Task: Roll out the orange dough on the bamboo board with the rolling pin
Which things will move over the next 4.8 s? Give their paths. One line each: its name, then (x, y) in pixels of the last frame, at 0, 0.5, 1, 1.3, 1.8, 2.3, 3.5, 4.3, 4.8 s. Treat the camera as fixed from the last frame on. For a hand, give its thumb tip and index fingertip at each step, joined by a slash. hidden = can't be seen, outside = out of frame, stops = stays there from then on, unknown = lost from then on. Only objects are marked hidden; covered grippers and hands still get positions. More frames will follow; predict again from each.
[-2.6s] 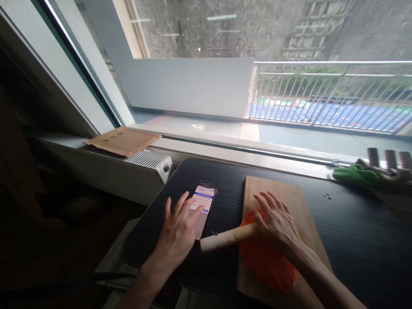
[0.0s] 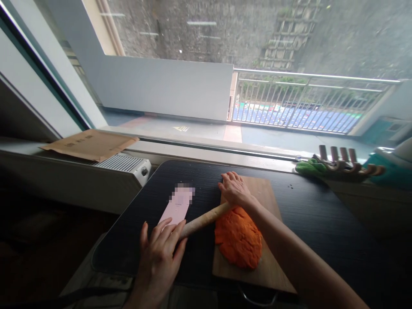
wooden rolling pin: (205, 220) (246, 200) (262, 197) (263, 197) (267, 199) (267, 199) (253, 218) (254, 214) (254, 218)
orange dough: (238, 238) (238, 238) (238, 235) (238, 235) (239, 234) (241, 224) (240, 238) stops
left hand: (181, 237)/(188, 225) (216, 206)/(214, 196) (247, 206)/(243, 198) unknown
right hand: (221, 183)/(223, 175) (263, 207)/(256, 201) (272, 207)/(267, 204) (270, 203)/(264, 198) unknown

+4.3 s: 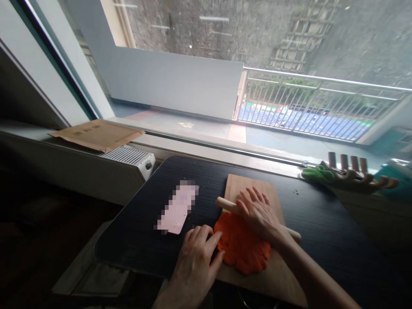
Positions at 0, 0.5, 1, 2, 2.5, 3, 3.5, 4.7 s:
wooden rolling pin: (257, 218) (257, 223) (255, 225) (253, 227) (251, 207) (250, 226) (251, 205) (264, 206)
orange dough: (242, 241) (241, 243) (240, 243) (239, 245) (242, 242) (240, 246) (242, 242) (237, 227)
left hand: (216, 251)/(224, 235) (216, 252)/(224, 236) (217, 253)/(224, 238) (217, 253)/(224, 239) (218, 254)/(224, 238) (216, 255)/(223, 239) (218, 253)/(223, 238) (222, 225)/(225, 216)
right hand: (239, 207)/(239, 197) (239, 205)/(240, 195) (236, 208)/(236, 197) (233, 205)/(233, 194) (236, 200)/(237, 194) (231, 204)/(232, 192) (238, 196)/(239, 189) (268, 214)/(266, 210)

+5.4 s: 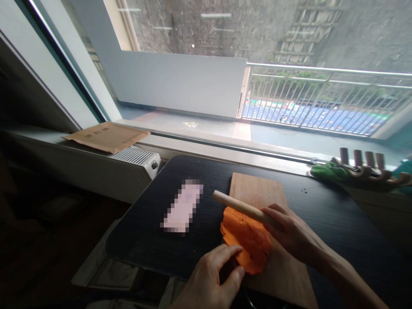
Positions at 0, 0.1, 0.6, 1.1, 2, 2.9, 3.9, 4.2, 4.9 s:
wooden rolling pin: (256, 215) (255, 219) (254, 219) (251, 211) (263, 202) (256, 216) (257, 213) (256, 217) (255, 215)
orange dough: (245, 239) (246, 240) (245, 238) (245, 238) (259, 256) (247, 241) stops
left hand: (238, 269)/(245, 251) (237, 272)/(244, 250) (217, 236)/(224, 231) (214, 233)/(220, 228) (243, 222)/(244, 216) (223, 230)/(212, 210) (222, 234)/(211, 210) stops
right hand: (268, 223)/(263, 221) (264, 224)/(259, 223) (239, 206)/(238, 195) (242, 195)/(242, 186) (266, 207)/(262, 204) (241, 206)/(239, 196) (239, 202)/(241, 191) stops

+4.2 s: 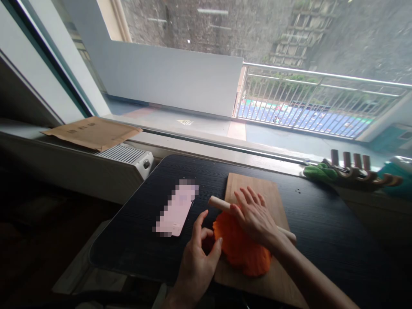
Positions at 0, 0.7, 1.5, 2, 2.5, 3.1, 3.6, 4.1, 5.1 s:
wooden rolling pin: (252, 219) (250, 217) (247, 206) (248, 223) (251, 207) (267, 202) (259, 217) (255, 212) (255, 207)
orange dough: (241, 243) (242, 242) (242, 241) (240, 245) (245, 243) (233, 228) (235, 241) (236, 247) (238, 232)
left hand: (217, 238)/(206, 213) (217, 238)/(207, 213) (217, 239)/(207, 214) (215, 239)/(206, 215) (224, 221)/(216, 201) (218, 224)/(208, 207) (238, 263)/(229, 238) (221, 247)/(223, 228) (226, 226)/(227, 212)
right hand: (233, 203)/(235, 192) (232, 204)/(233, 192) (234, 197)/(236, 191) (227, 205)/(229, 191) (253, 209)/(250, 202) (272, 211)/(270, 206) (266, 226)/(261, 221) (258, 220)/(252, 213) (261, 219)/(253, 211)

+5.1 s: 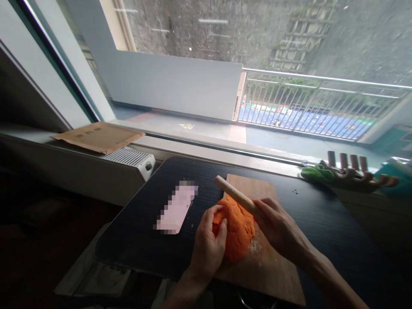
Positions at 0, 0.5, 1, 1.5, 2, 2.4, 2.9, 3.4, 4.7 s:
wooden rolling pin: (250, 206) (250, 214) (248, 214) (249, 203) (245, 213) (245, 207) (246, 198) (260, 197) (246, 209)
orange dough: (233, 228) (231, 235) (230, 234) (231, 231) (228, 234) (230, 233) (231, 232) (242, 217) (235, 233)
left hand: (223, 223)/(224, 210) (218, 226)/(222, 214) (215, 220)/(211, 206) (216, 222)/(213, 206) (216, 222)/(213, 206) (218, 221)/(214, 207) (219, 215)/(213, 202) (232, 203)/(224, 190) (220, 235)/(209, 210)
right hand: (256, 217)/(249, 210) (238, 203)/(238, 195) (237, 196)/(237, 189) (241, 188)/(239, 186) (237, 192)/(239, 182) (239, 191)/(241, 181) (247, 181)/(248, 176) (261, 201)/(258, 198) (238, 197)/(240, 188)

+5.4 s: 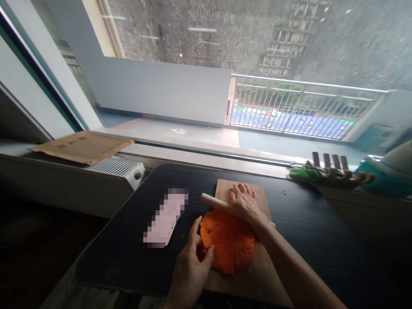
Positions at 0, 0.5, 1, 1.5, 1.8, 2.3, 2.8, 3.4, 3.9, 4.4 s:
wooden rolling pin: (237, 212) (234, 225) (236, 212) (235, 215) (236, 207) (246, 205) (252, 202) (251, 202) (251, 202) (232, 218)
orange dough: (227, 241) (226, 245) (227, 241) (226, 242) (227, 241) (229, 242) (233, 241) (232, 241) (224, 229) (224, 242)
left hand: (210, 246)/(200, 220) (210, 246)/(201, 220) (210, 247)/(201, 220) (209, 247)/(199, 221) (207, 243)/(196, 217) (212, 219)/(211, 206) (221, 215)/(216, 202) (228, 211)/(228, 196) (209, 227)/(203, 210) (208, 243)/(206, 224)
right hand: (231, 200)/(231, 191) (228, 202)/(229, 192) (230, 199)/(232, 190) (229, 201)/(230, 191) (233, 190)/(234, 183) (252, 211)/(249, 209) (256, 208)/(255, 204) (256, 209)/(256, 204) (255, 209)/(256, 205) (234, 213)/(234, 207)

